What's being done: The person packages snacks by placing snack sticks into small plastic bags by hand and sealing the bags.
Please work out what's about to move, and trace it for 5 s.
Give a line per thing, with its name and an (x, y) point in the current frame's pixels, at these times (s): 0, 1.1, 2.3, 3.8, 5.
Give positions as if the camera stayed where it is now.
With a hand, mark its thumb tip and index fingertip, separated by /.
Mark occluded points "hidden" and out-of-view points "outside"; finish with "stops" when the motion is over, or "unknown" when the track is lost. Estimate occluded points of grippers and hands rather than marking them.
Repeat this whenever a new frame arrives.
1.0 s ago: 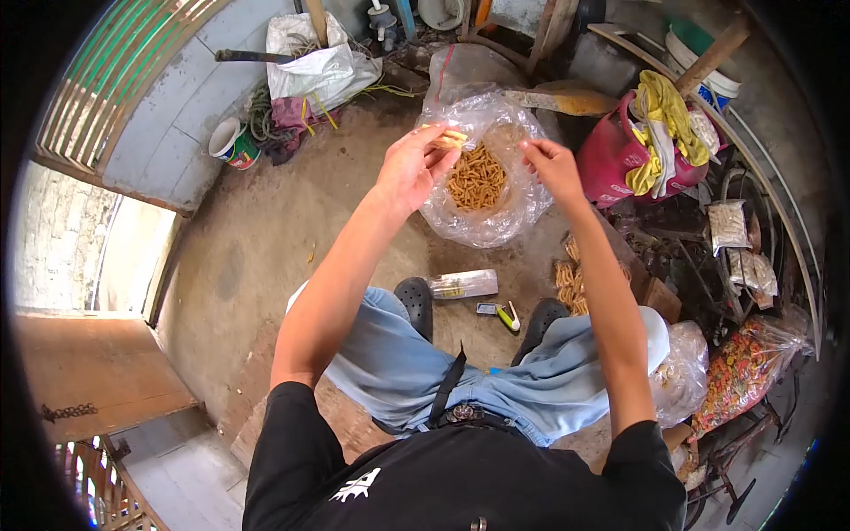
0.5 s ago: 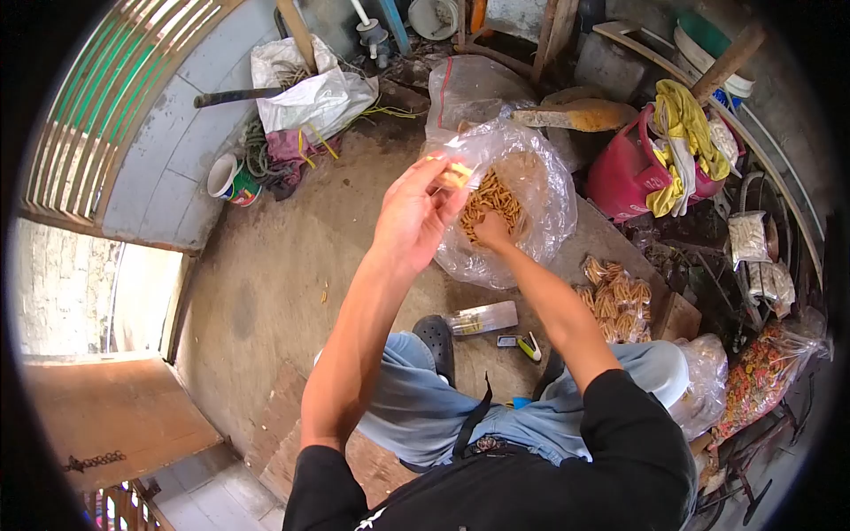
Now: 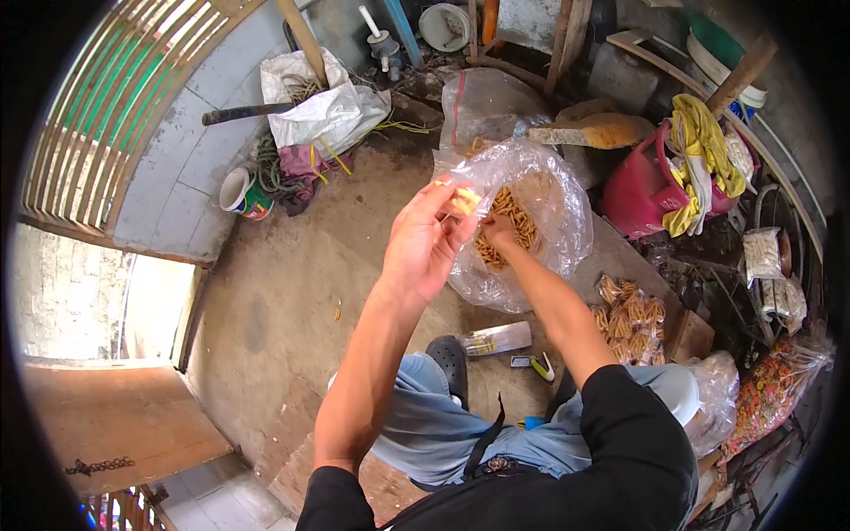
small clear plastic bag of snack sticks: (464, 202) (518, 243) (558, 261) (510, 226) (502, 213)
left hand: (442, 184)/(460, 185) (494, 223)/(504, 226) (544, 262)/(547, 231) (510, 226)/(510, 207) (482, 183)/(495, 188)
right hand: (481, 223)/(483, 223) (612, 243)/(607, 232) (598, 255)/(601, 244) (621, 211)/(617, 195) (491, 234)/(488, 227)

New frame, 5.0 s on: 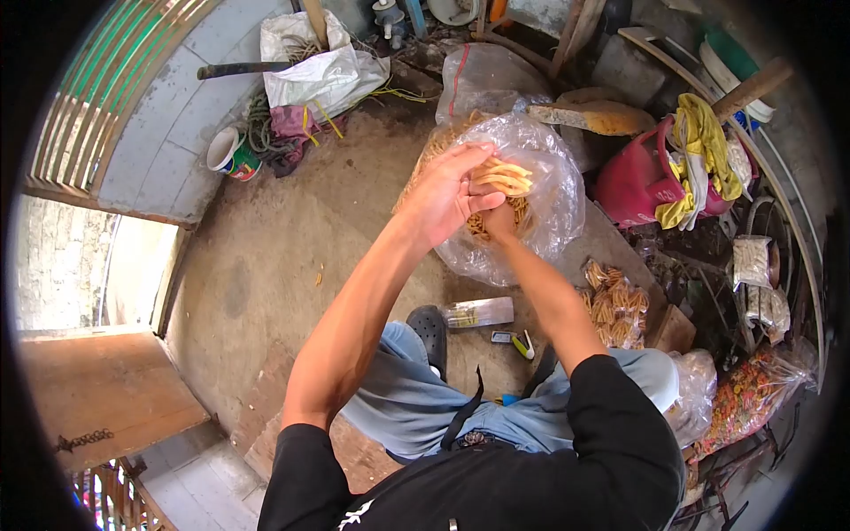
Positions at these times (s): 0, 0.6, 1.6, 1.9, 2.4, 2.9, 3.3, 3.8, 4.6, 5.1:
small clear plastic bag of snack sticks: (501, 178) (507, 181) (536, 209) (537, 212) (527, 206) (497, 167) (485, 160) (457, 141) (482, 166) (513, 198)
pair of yellow snack sticks: hidden hidden hidden hidden hidden hidden hidden hidden (595, 162) (583, 185)
left hand: (483, 146)/(496, 153) (479, 151)/(495, 154) (522, 203)/(529, 189) (529, 211)/(532, 192) (519, 201)/(526, 185) (472, 154)/(479, 139) (454, 135)/(476, 137) (428, 119)/(445, 117) (451, 133)/(467, 137) (487, 160)/(506, 169)
right hand: (481, 205)/(478, 198) (610, 170)/(601, 168) (572, 215)/(569, 199) (577, 214)/(572, 203) (582, 235)/(562, 210) (523, 206)/(521, 199) (486, 204)/(485, 197) (460, 155)/(466, 149) (602, 177)/(597, 162) (595, 205)/(590, 181)

